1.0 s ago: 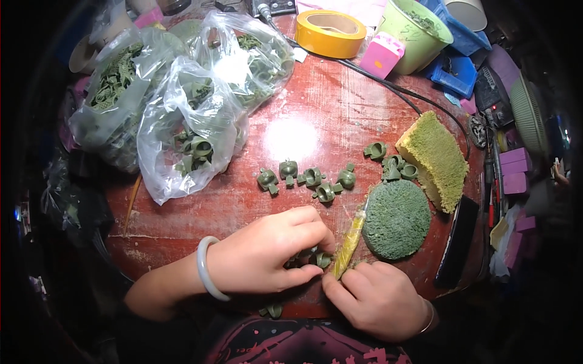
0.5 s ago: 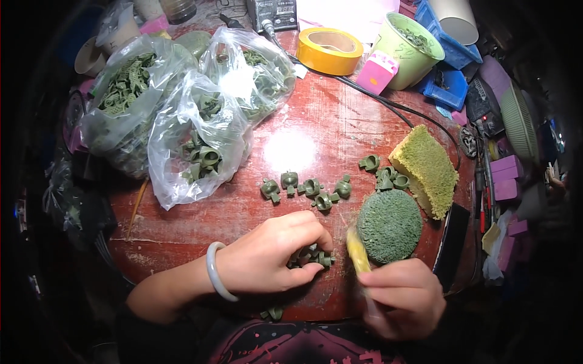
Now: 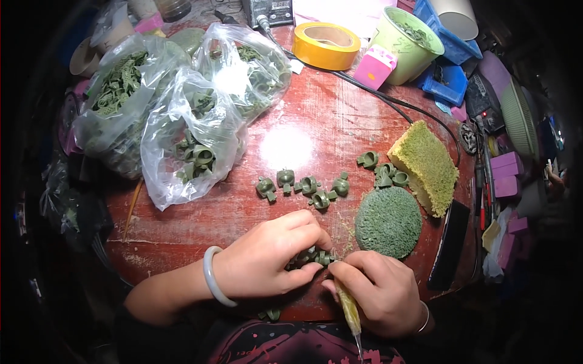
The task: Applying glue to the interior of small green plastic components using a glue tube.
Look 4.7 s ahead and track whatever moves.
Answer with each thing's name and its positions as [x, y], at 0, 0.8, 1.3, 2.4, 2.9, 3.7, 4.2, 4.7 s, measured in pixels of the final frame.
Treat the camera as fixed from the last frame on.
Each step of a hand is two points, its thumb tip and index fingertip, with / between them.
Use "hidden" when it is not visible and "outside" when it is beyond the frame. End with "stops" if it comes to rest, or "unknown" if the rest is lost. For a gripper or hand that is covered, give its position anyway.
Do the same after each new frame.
yellow-wrapped tool with metal tip: [348, 307] [402, 310] [382, 293] [349, 298] [345, 306] [356, 313] [347, 303] [345, 302]
left hand: [313, 269]/[325, 247] [313, 280]/[333, 258] [316, 282]/[334, 258] [319, 290]/[340, 264] [316, 286]/[335, 264] [320, 277]/[337, 257] [318, 271]/[336, 250] [318, 273]/[335, 248]
right hand: [327, 287]/[338, 265] [340, 303]/[349, 279] [352, 306]/[340, 282] [343, 306]/[330, 281] [340, 307]/[321, 284] [326, 322]/[322, 293] [336, 301]/[320, 276] [336, 300]/[319, 276]

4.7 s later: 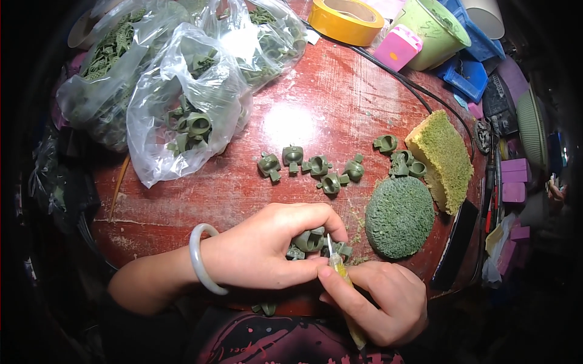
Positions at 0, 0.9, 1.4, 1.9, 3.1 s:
right hand: [338, 297]/[322, 270] [340, 288]/[323, 258] [340, 292]/[325, 265] stops

